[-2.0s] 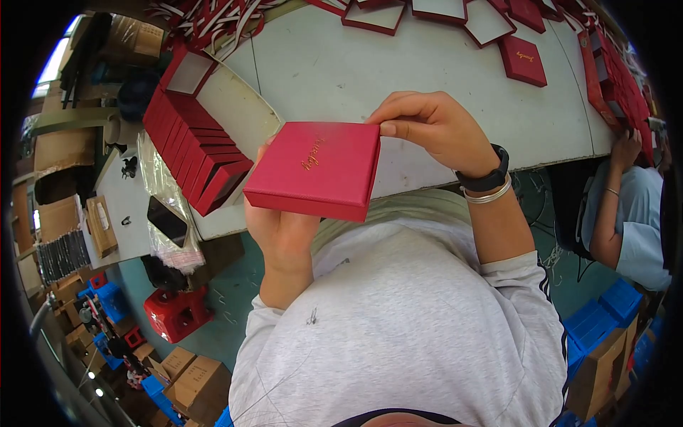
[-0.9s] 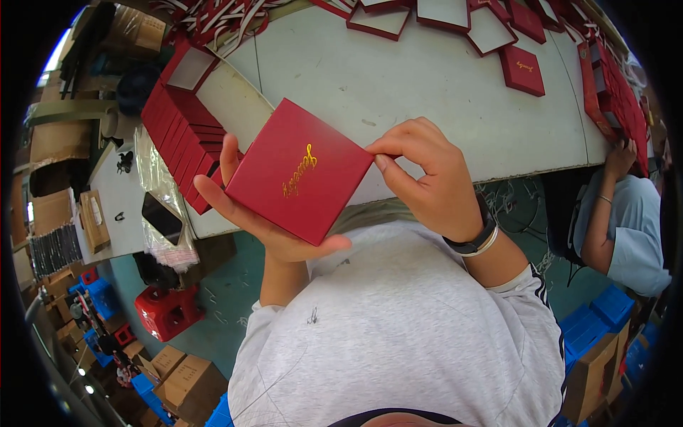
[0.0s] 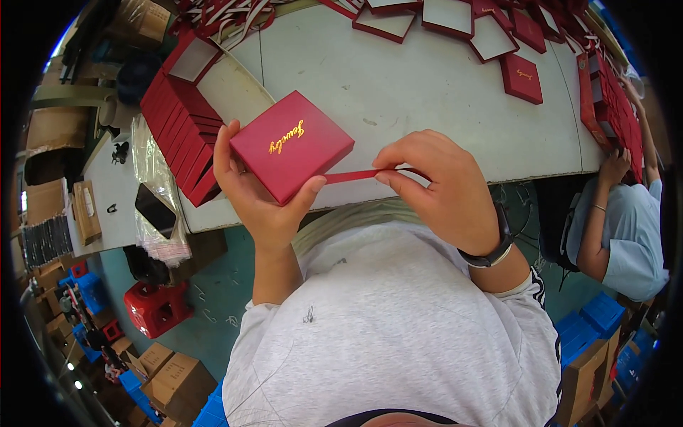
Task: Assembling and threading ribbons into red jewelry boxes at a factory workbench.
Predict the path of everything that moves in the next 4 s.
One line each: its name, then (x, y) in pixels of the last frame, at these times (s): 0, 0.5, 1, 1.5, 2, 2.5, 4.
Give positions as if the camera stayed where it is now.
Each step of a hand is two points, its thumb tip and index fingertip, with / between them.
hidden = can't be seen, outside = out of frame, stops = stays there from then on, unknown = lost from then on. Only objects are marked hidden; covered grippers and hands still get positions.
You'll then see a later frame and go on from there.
red jewelry box lid: (291, 146) (243, 157) (267, 153) (283, 148) (302, 156) (310, 156) (313, 130)
red ribbon strip: (352, 176) (342, 170) (360, 152) (362, 137) (376, 154) (373, 147) (393, 103)
left hand: (327, 178)/(227, 127) (279, 184)/(172, 156) (272, 180)/(200, 139) (266, 175)/(220, 134) (259, 187)/(254, 127) (253, 184)/(281, 127) (285, 149)/(264, 126)
right hand: (389, 179)/(384, 162) (426, 162)/(424, 158) (453, 124)/(450, 124) (447, 104)/(438, 100) (435, 105)/(425, 102) (420, 105)/(413, 108) (450, 77)/(451, 74)

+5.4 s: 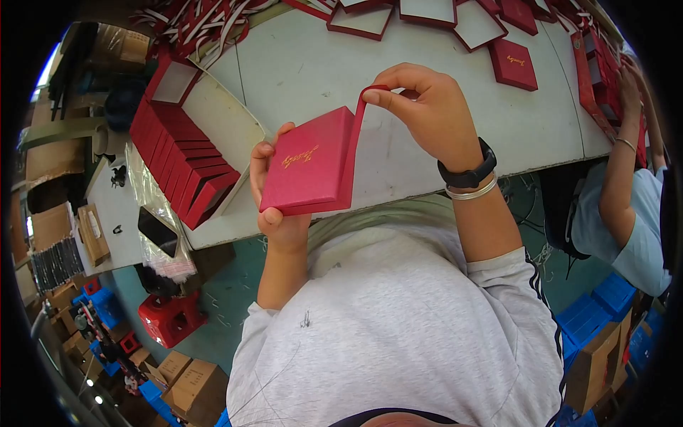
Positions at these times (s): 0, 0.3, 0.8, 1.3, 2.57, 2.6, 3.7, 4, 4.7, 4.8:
red jewelry box lid: (309, 163) (307, 179) (303, 204) (328, 180) (324, 201) (326, 200) (296, 188) (293, 176) (315, 192) (319, 192)
red ribbon strip: (355, 133) (356, 139) (352, 146) (343, 208) hidden hidden (347, 193) (340, 162) (363, 202) (367, 207)
right hand: (368, 96)/(372, 94) (365, 99)/(368, 97) (348, 150)/(342, 154) (384, 197)/(383, 195) (398, 245)/(394, 225) (397, 246)/(393, 225) (359, 208)/(359, 188) (336, 220)/(349, 133) (356, 244)/(329, 215) (362, 245)/(334, 220)

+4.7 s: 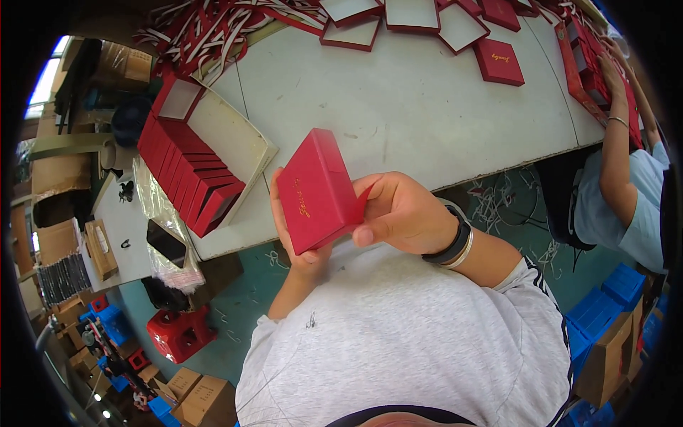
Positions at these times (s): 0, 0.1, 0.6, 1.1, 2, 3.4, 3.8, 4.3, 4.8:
red jewelry box lid: (317, 192) (320, 192) (318, 204) (319, 213) (212, 88) hidden hidden hidden hidden
red ribbon strip: (362, 200) (366, 203) (354, 215) hidden hidden hidden hidden hidden hidden
red jewelry box lid: (411, 14) (411, 14) (411, 14) (411, 14) (411, 14) (403, 14) (363, 95) (349, 175) (320, 178)
left hand: (313, 256)/(281, 170) (318, 257)/(281, 170) (333, 265)/(279, 172) (340, 263)/(272, 179) (311, 209)/(272, 168) (324, 211)/(320, 193) (298, 197)/(299, 182) (269, 187)/(304, 152) (276, 215)/(276, 183)
right hand: (355, 235)/(330, 211) (360, 236)/(334, 215) (352, 240)/(346, 244) (339, 218)/(359, 251) (235, 79)/(240, 95) (329, 44)/(331, 27) (353, 84)/(339, 81) (352, 120)/(326, 132) (334, 53)/(339, 38)

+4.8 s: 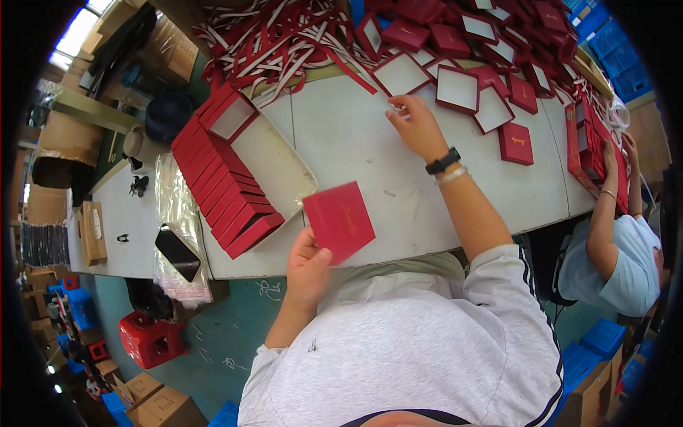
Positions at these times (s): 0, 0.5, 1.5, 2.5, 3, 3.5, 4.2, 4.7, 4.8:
red jewelry box lid: (338, 222) (368, 246) (353, 213) (348, 218) (347, 219) (329, 211) (365, 222) (236, 200) (241, 177)
red ribbon strip: (357, 73) (346, 63) (431, 216) (434, 190) (434, 188) (403, 190) (424, 189) (297, 228) (370, 243)
left hand: (327, 254)/(326, 224) (359, 272)/(353, 235) (373, 242)/(372, 237) (377, 251)/(375, 244) (376, 249)/(376, 243) (353, 245)/(352, 241) (379, 256)/(381, 249) (273, 216)/(275, 204) (269, 237)/(274, 221)
right hand: (386, 114)/(392, 100) (357, 87)/(362, 85) (470, 176)/(482, 160) (401, 254)/(393, 243) (397, 249)/(392, 239) (457, 217)/(460, 199) (402, 257)/(402, 249) (527, 340)/(530, 336) (518, 352)/(521, 347)

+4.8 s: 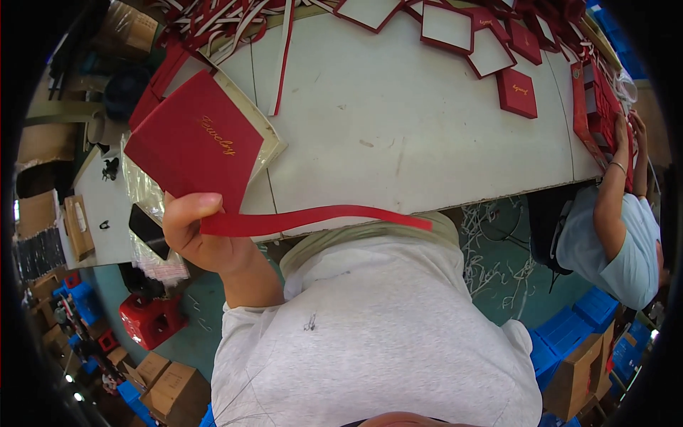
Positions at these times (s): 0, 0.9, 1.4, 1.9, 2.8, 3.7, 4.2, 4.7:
red jewelry box lid: (195, 147) (280, 175) (303, 180) (301, 190) (307, 188) (313, 190) (314, 192) (309, 205)
red ribbon strip: (318, 216) (305, 238) (324, 210) (327, 213) (330, 211) (337, 217) (335, 215) (330, 223)
left hand: (197, 222)/(200, 201) (270, 222)/(231, 183) (319, 224)/(267, 179) (320, 227)/(268, 192) (324, 229)/(278, 198) (324, 225)/(274, 197) (326, 229)/(277, 199) (313, 237)/(273, 210)
right hand: (514, 312)/(517, 307) (335, 263)/(334, 272) (342, 223)/(343, 233) (347, 226)/(349, 238) (357, 226)/(360, 242) (363, 236)/(368, 243) stops

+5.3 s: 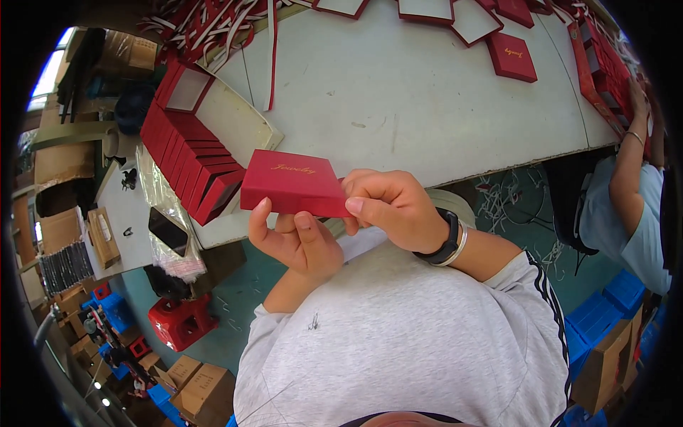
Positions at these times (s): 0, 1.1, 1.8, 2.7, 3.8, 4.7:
red jewelry box lid: (293, 183) (313, 174) (303, 177) (301, 176) (136, 283) (192, 194)
red ribbon strip: (320, 205) (336, 200) (330, 204) (330, 204) (239, 253) (286, 195)
left hand: (295, 216)/(257, 202) (301, 194)/(317, 173) (284, 207)/(300, 187) (284, 213)/(302, 195) (147, 314)/(125, 298) (172, 228)/(173, 205)
right hand: (351, 207)/(364, 228) (361, 204)/(360, 221) (355, 214)/(364, 215) (353, 213)/(365, 214) (324, 220)/(316, 206) (402, 164)/(413, 159)

